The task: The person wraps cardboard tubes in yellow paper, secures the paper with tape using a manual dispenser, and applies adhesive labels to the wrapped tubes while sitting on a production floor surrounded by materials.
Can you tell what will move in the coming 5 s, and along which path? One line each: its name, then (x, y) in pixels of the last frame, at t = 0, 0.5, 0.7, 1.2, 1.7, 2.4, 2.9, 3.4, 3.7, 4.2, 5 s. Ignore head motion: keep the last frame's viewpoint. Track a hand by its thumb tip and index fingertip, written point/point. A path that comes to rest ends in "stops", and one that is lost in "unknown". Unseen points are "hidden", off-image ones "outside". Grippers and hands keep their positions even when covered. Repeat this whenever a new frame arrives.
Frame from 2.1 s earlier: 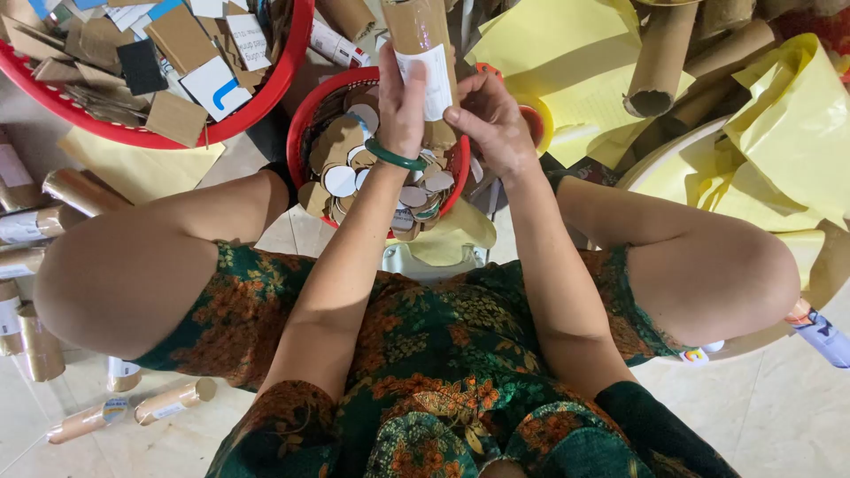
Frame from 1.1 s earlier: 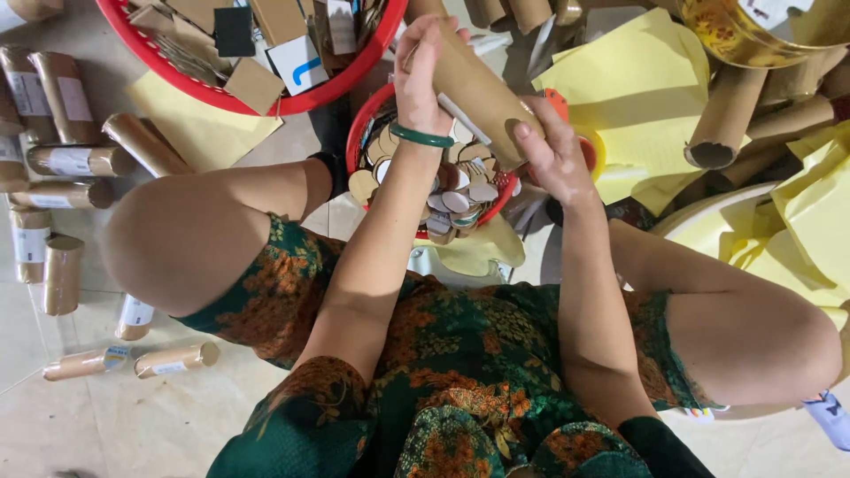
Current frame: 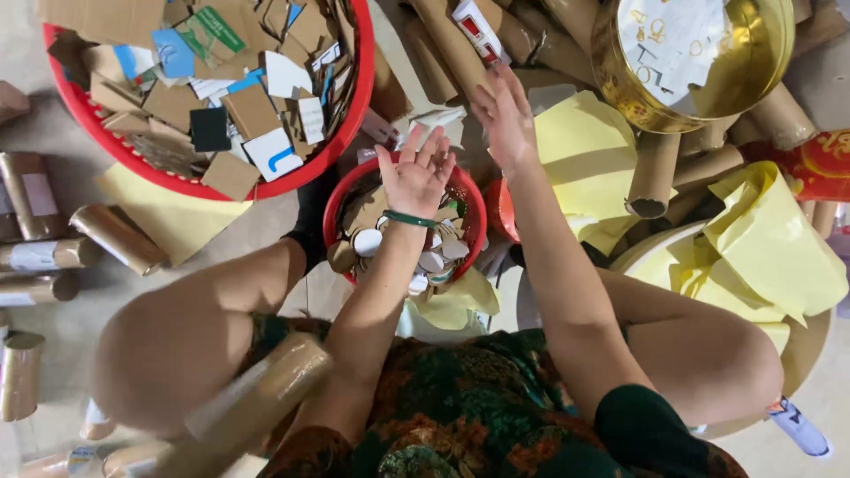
taped cardboard tube with white label: (250, 409) (283, 229) stops
rolled white and red printed sheet: (479, 35) (495, 42) (489, 49) (529, 40) (621, 95) (597, 116) (600, 161) (558, 130) (511, 172) (473, 140) (481, 123)
white paper shipping label: hidden hidden hidden hidden hidden hidden hidden (562, 136) (570, 165) (493, 217) (484, 223)
left hand: (377, 148)/(422, 126) (355, 126)/(379, 120) (386, 132)/(403, 129) (464, 239)/(465, 227) (499, 247)/(513, 220) (546, 134)/(535, 121) (535, 138)/(548, 164) (523, 153)/(511, 119) (479, 193)/(488, 165) (444, 130)/(447, 108) (435, 95)/(453, 88)
right hand: (504, 83)/(503, 65) (503, 79)/(516, 56) (495, 91)/(505, 73) (526, 80)/(531, 79) (576, 129)/(576, 121) (570, 132)/(579, 123) (735, 112)/(742, 116) (551, 148)/(554, 139) (578, 159)/(582, 163) (496, 198)/(496, 190) (546, 163)/(542, 159)

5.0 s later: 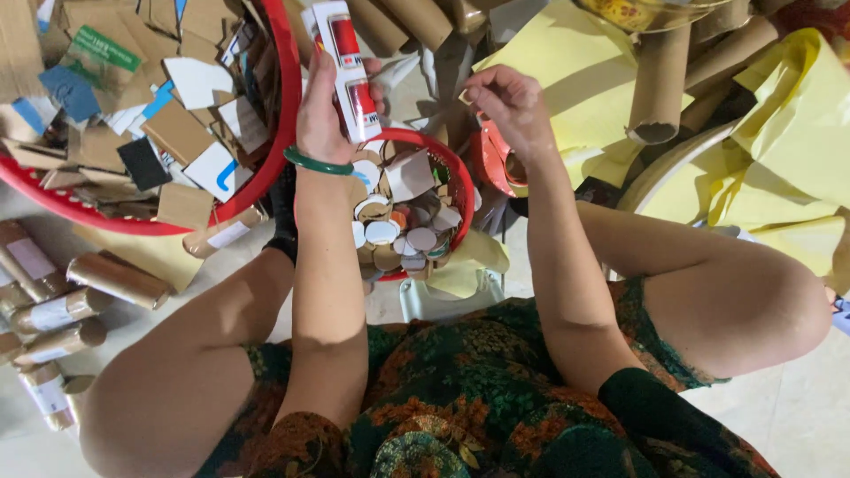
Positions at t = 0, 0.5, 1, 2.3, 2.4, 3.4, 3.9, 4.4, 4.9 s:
rolled white and red printed sheet: (347, 72) (365, 79) (393, 94) (443, 36) (450, 41) (486, 63) (459, 46) hidden hidden
yellow wrapping paper sheet: (564, 73) (564, 73) (569, 85) (435, 23) (435, 22) (454, 70) (458, 81) (426, 74) (376, 59)
left hand: (321, 56)/(343, 41) (345, 60)/(366, 49) (380, 74)/(394, 58) (437, 65)/(430, 32) (446, 75)/(433, 45) (435, 80)/(446, 65) (441, 77)/(459, 48) (412, 80)/(414, 46) (421, 63)/(388, 45)
right hand: (472, 90)/(468, 88) (511, 64)/(520, 35) (526, 48)/(531, 9) (467, 80)/(470, 33) (465, 74)/(462, 42) (490, 63)/(484, 41) (445, 83)/(469, 37) (434, 93)/(449, 42) (428, 117)/(430, 70)

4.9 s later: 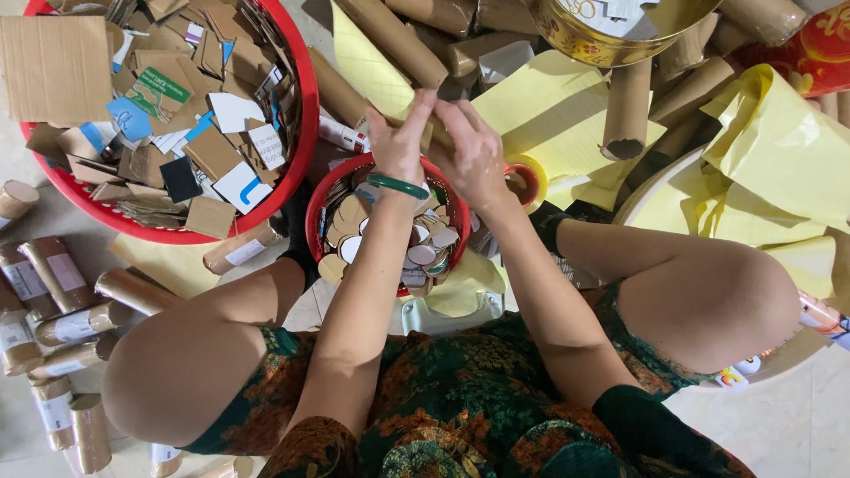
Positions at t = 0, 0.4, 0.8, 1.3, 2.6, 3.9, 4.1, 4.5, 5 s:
yellow wrapping paper sheet: (389, 90) (387, 95) (431, 125) (411, 134) (556, 110) (485, 106) (454, 116) (453, 115) (463, 110)
left hand: (428, 97)/(400, 83) (418, 93)/(402, 84) (444, 115)/(431, 90) (433, 131)/(445, 108) (428, 58)/(413, 9) (421, 147)/(415, 92) (417, 138)/(420, 99) (436, 144)/(423, 104) (415, 143)/(426, 122)
right hand: (433, 141)/(435, 100) (429, 156)/(441, 125) (486, 126)/(466, 99) (448, 129)/(456, 120) (524, 104)/(538, 98) (454, 112)/(459, 110) (429, 122)/(437, 116) (429, 131)/(446, 112) (438, 132)/(448, 122)

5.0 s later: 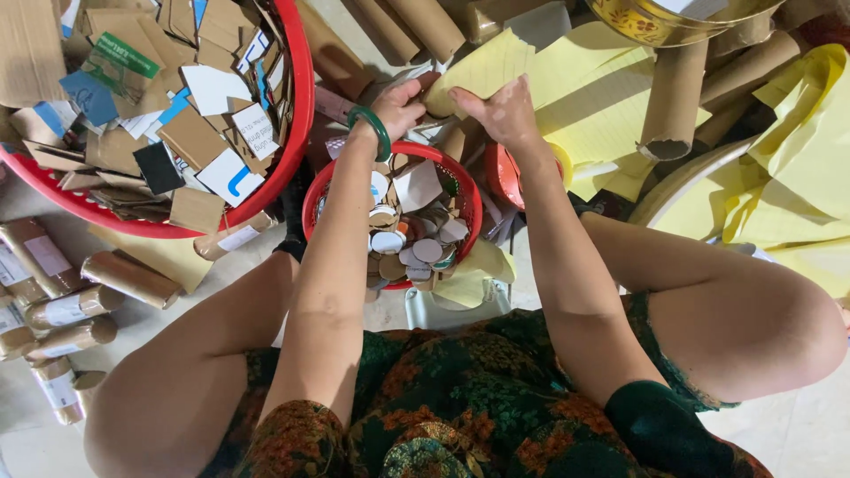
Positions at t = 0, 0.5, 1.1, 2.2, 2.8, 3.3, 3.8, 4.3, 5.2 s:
yellow wrapping paper sheet: (478, 73) (473, 59) (482, 74) (449, 91) (444, 88) (440, 96) (442, 85) (438, 83) (454, 91)
plain brown cardboard tube: (425, 101) (433, 101) (432, 99) (440, 113) (440, 108) (434, 105) (443, 98) (438, 96) (450, 112)
left hand: (423, 107)/(435, 83) (433, 115)/(423, 74) (432, 117)/(426, 86) (433, 128)/(431, 69) (436, 113)/(431, 69) (431, 105)/(425, 76) (429, 84)/(432, 71) (425, 88)/(424, 72) (401, 129)/(401, 115)
right hand: (450, 97)/(461, 86) (441, 82)/(456, 69) (449, 101)/(458, 69) (439, 118)/(444, 58) (444, 95)/(455, 66) (454, 78)/(450, 78) (448, 85)/(451, 79) (445, 87)/(457, 73) (463, 93)/(461, 89)

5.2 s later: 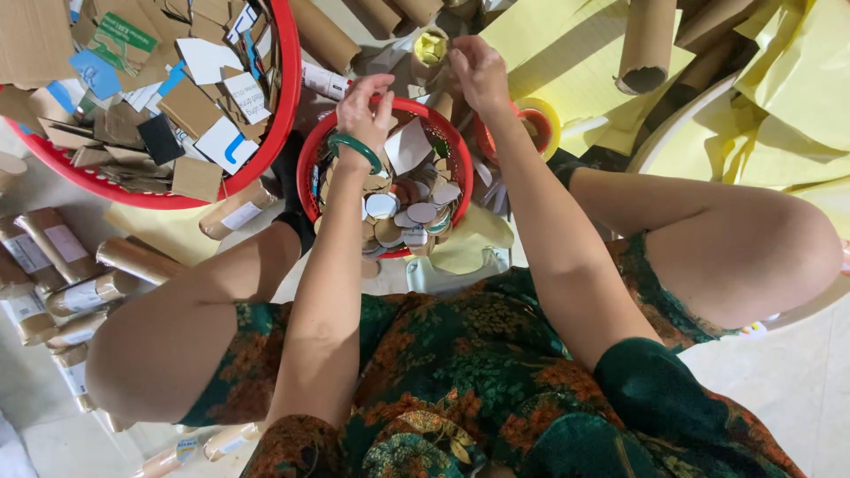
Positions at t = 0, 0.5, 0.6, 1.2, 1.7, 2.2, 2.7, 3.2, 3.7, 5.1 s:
orange tape dispenser: (521, 130) (521, 112) (520, 112) (501, 76) (509, 80) (503, 88) (488, 86) (489, 84) (518, 106) (484, 63)
white cardboard disc: hidden hidden (375, 138) (390, 104) (428, 48) stops
left hand: (390, 92)/(389, 77) (382, 145)/(382, 124) (378, 153)/(375, 123) (376, 92)/(373, 85) (410, 43)/(408, 40) (410, 40)/(404, 32) (442, 16)/(450, 33) (448, 51)/(447, 46) (389, 6)/(383, 11) (421, 16)/(438, 22)
right hand: (454, 54)/(452, 49) (492, 139)/(521, 88) (493, 146)/(521, 90) (492, 113)/(530, 56) (506, 113)/(533, 60) (508, 118)/(529, 64) (500, 126)/(499, 62) (502, 129)/(500, 62) (516, 125)/(531, 87) (501, 99)/(503, 44)

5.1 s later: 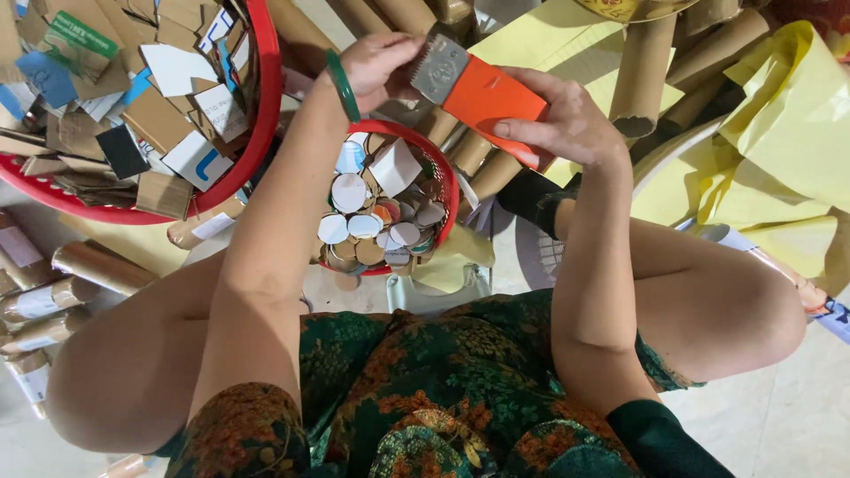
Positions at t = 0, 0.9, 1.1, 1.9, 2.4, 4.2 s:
plain brown cardboard tube: (421, 89) (421, 89) (417, 84) (395, 52) (437, 74) (407, 82)
orange tape dispenser: (485, 97) (479, 113) (470, 116) (504, 45) (474, 40) (507, 132)
left hand: (418, 41)/(434, 47) (399, 41)/(402, 40) (404, 33)/(404, 33) outside (407, 42)/(434, 44) (430, 113)/(387, 53)
right hand: (499, 131)/(500, 77) (470, 133)/(493, 93) (462, 128)/(484, 88) (493, 74)/(518, 37) (463, 65)/(515, 4) (445, 23)/(447, 24)

